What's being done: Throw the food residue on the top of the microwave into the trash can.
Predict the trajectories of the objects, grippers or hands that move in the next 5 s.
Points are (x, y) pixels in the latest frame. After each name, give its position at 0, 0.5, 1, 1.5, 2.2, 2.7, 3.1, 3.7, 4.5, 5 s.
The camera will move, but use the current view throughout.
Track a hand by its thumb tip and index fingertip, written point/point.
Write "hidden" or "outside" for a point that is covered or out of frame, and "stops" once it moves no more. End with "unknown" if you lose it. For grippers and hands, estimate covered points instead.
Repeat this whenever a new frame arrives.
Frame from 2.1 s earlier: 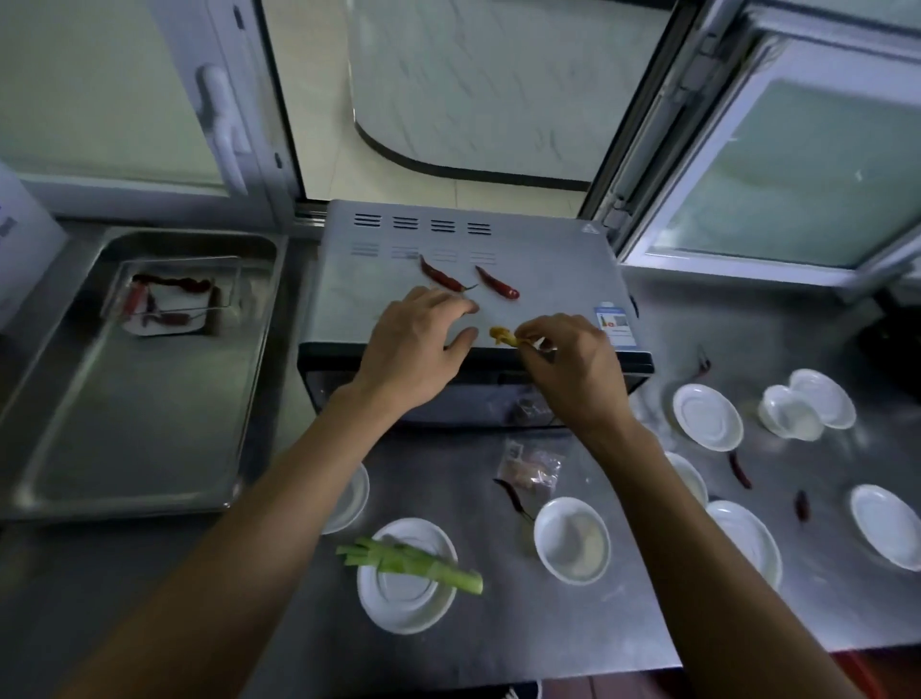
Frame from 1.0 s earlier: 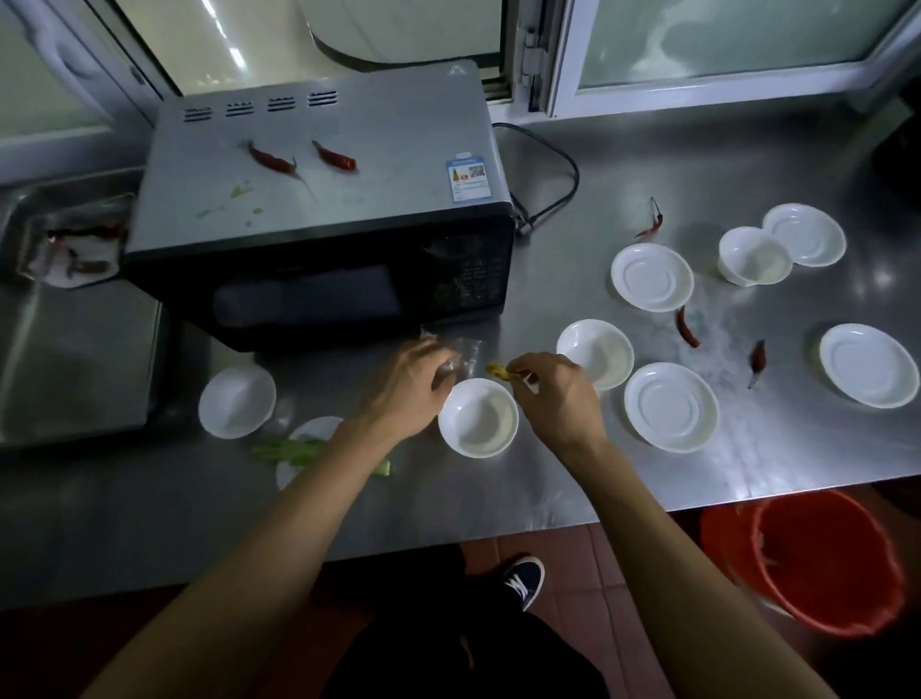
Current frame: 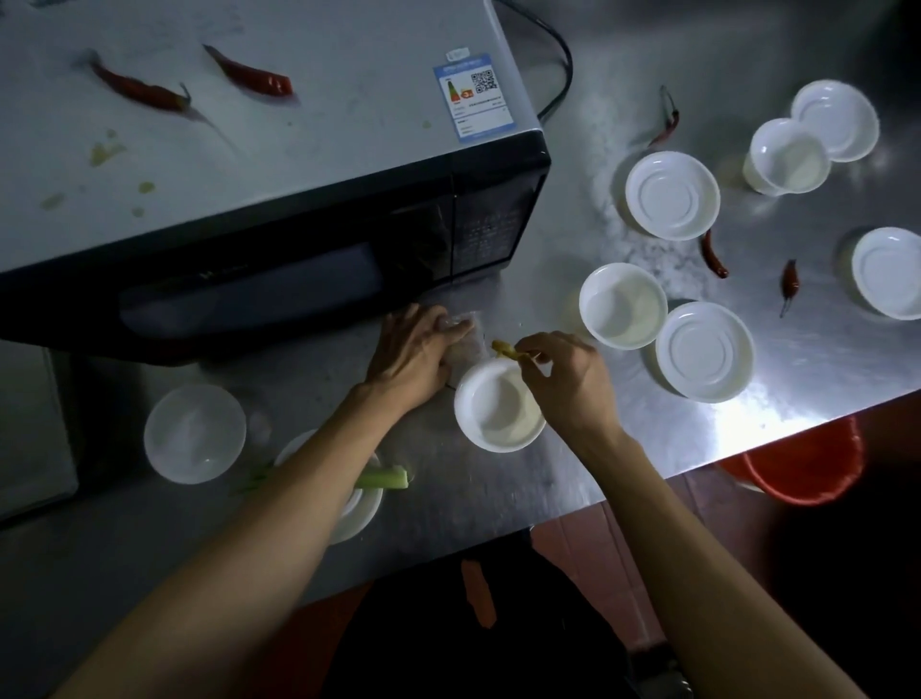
yellow food scrap: (505, 349) (520, 343) (576, 347) (787, 427) outside outside (854, 497) (779, 486) (746, 436) (746, 436)
clear plastic wrapper: (463, 340) (453, 333) (535, 341) (755, 415) outside outside (861, 455) (773, 454) (766, 425) (766, 425)
left hand: (443, 360)/(468, 316) (427, 357)/(444, 312) (522, 382)/(533, 330) (774, 457)/(818, 427) outside outside outside (830, 455)/(835, 439) (827, 445)/(826, 426) outside
right hand: (526, 362)/(520, 347) (534, 360)/(536, 352) (621, 387)/(621, 378) (914, 518)/(915, 503) outside outside outside (863, 484)/(857, 491) (855, 487)/(847, 477) outside

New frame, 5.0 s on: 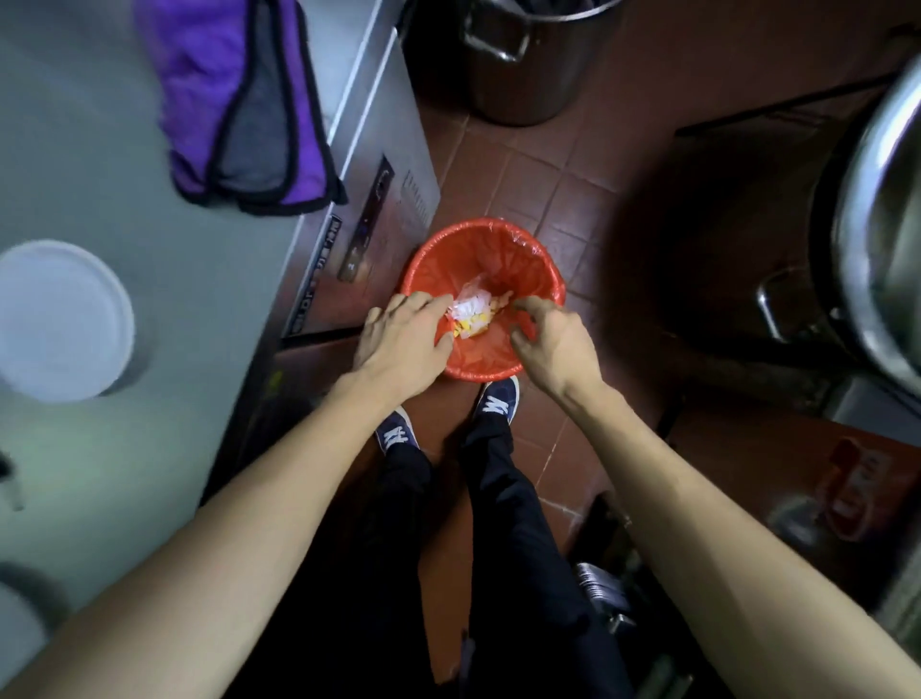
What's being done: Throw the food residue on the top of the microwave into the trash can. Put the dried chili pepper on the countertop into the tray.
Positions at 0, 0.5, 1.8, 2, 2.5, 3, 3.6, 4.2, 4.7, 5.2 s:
left hand: (450, 329)/(446, 288) (338, 351)/(314, 286) outside outside outside outside outside outside outside outside
right hand: (518, 329)/(513, 307) (415, 325)/(397, 297) outside outside outside outside outside outside outside outside

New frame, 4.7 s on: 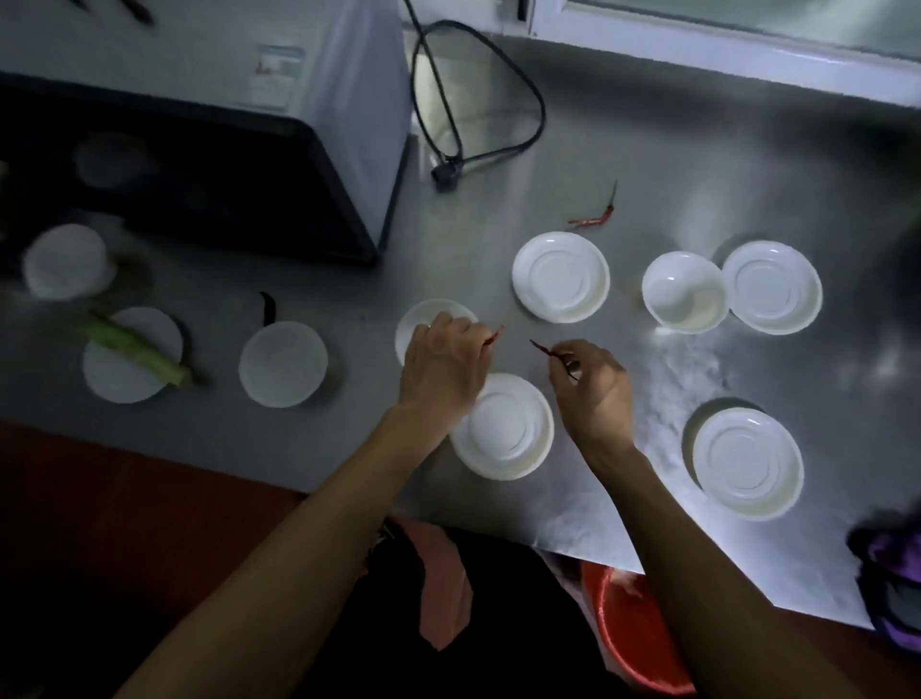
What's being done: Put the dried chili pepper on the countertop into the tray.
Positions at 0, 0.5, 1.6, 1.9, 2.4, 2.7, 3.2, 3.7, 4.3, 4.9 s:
curved dried red chili: (491, 339) (167, 373) outside outside outside outside outside outside outside hidden
short dried red chili: (554, 355) (243, 364) outside outside outside outside outside outside hidden hidden
left hand: (481, 340)/(477, 346) (157, 391)/(166, 382) outside outside outside outside outside outside outside outside
right hand: (556, 361)/(554, 355) (267, 367)/(264, 359) outside outside outside outside outside outside outside outside

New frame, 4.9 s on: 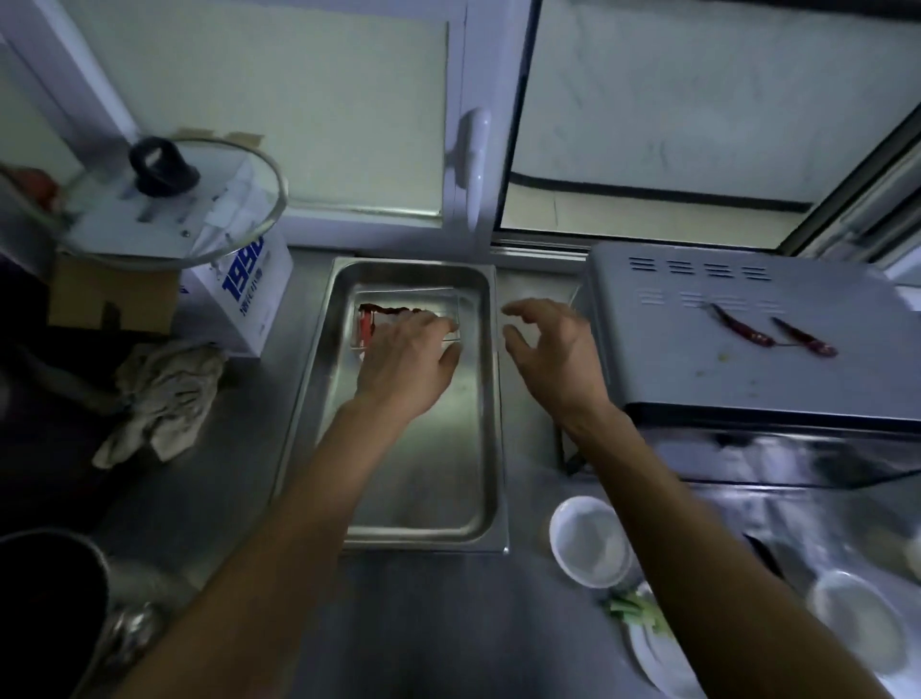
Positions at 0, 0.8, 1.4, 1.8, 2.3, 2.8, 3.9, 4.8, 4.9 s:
dried red chili with bent stem: (744, 330) (744, 330) (744, 330) (744, 330) (742, 339) (753, 337) (437, 383) (363, 342) (363, 338)
tapered dried red chili: (807, 340) (807, 340) (807, 340) (807, 340) (801, 336) (816, 345) (503, 362) (393, 325) (391, 325)
left hand: (458, 342)/(452, 325) (820, 544)/(808, 503) (782, 421)/(774, 395) (774, 351)/(776, 331) (759, 339)/(753, 327) (769, 340)/(767, 336) (441, 388)/(443, 381) (361, 340)/(363, 337) (359, 333)/(362, 332)
right hand: (510, 327)/(507, 307) outside (884, 452)/(885, 425) (854, 383)/(850, 361) (824, 343)/(814, 331) (828, 351)/(824, 346) (521, 368)/(509, 361) (402, 328)/(395, 323) (401, 328)/(393, 324)

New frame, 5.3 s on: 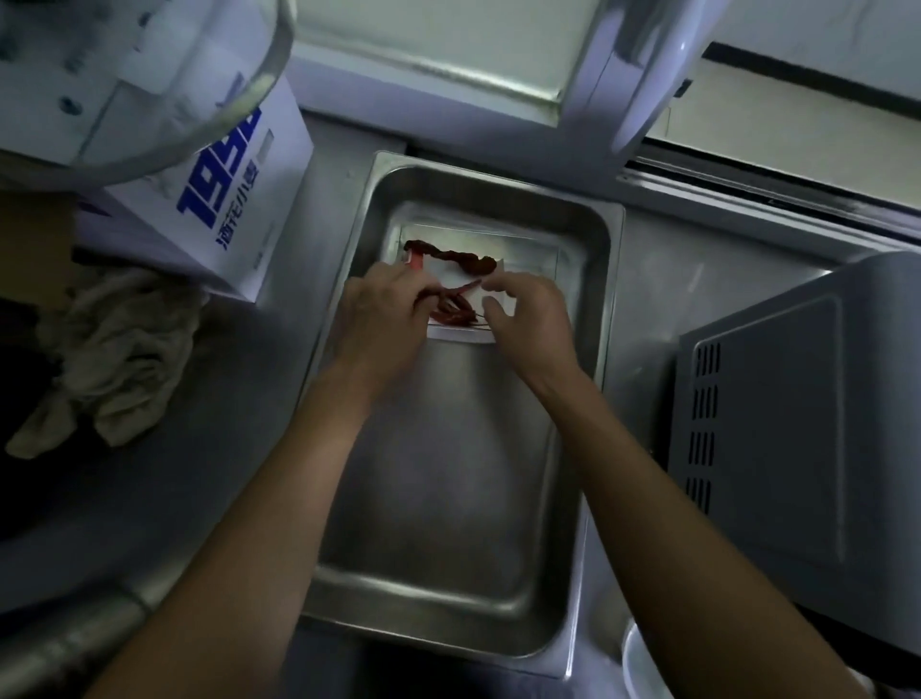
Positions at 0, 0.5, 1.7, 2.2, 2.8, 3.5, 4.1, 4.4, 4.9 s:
dried red chili with bent stem: (436, 294) (483, 299) hidden hidden hidden hidden hidden hidden hidden
left hand: (430, 297)/(436, 290) (469, 292)/(472, 285) outside outside outside outside outside outside outside
right hand: (491, 297)/(482, 283) (527, 314)/(523, 290) outside outside outside outside outside outside outside

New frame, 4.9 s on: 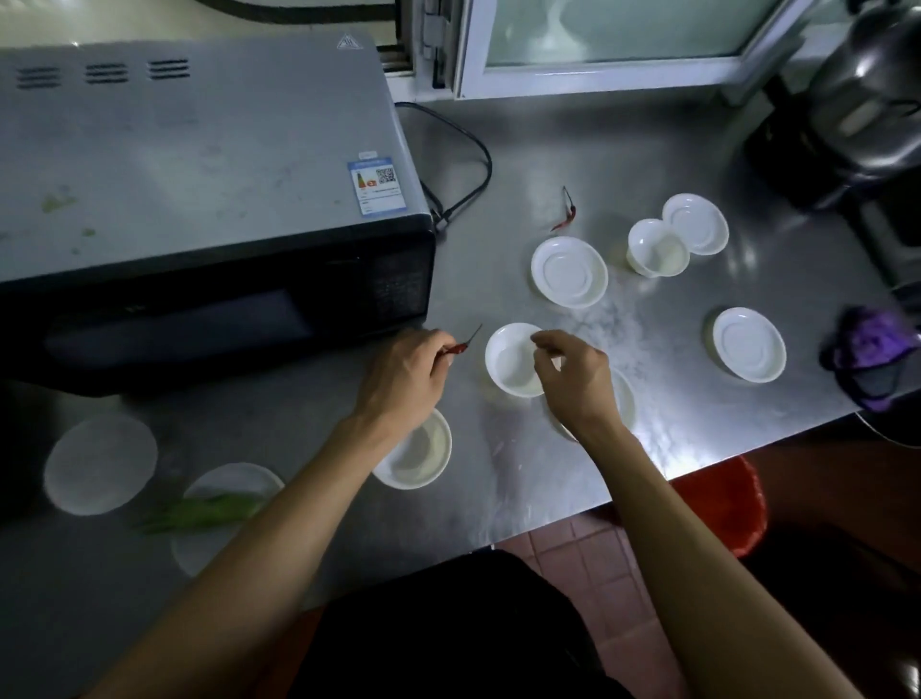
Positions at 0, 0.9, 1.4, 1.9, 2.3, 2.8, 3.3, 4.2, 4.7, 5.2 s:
dark long-stemmed dried chili: (456, 349) (538, 243) (534, 231) (536, 227) (510, 295) (270, 592) outside outside outside outside
thin long-stemmed dried red chili: (567, 218) (567, 218) (562, 221) (568, 202) (541, 266) (350, 500) outside outside outside outside
left hand: (443, 357)/(446, 351) (535, 245)/(530, 248) (533, 232)/(530, 234) (533, 227)/(529, 231) (503, 303)/(497, 304) (263, 613)/(265, 594) outside outside outside outside
right hand: (543, 354)/(535, 340) (582, 223)/(569, 221) (571, 225)/(569, 224) (581, 204)/(574, 204) (555, 269)/(550, 267) (370, 501)/(339, 505) outside outside outside outside

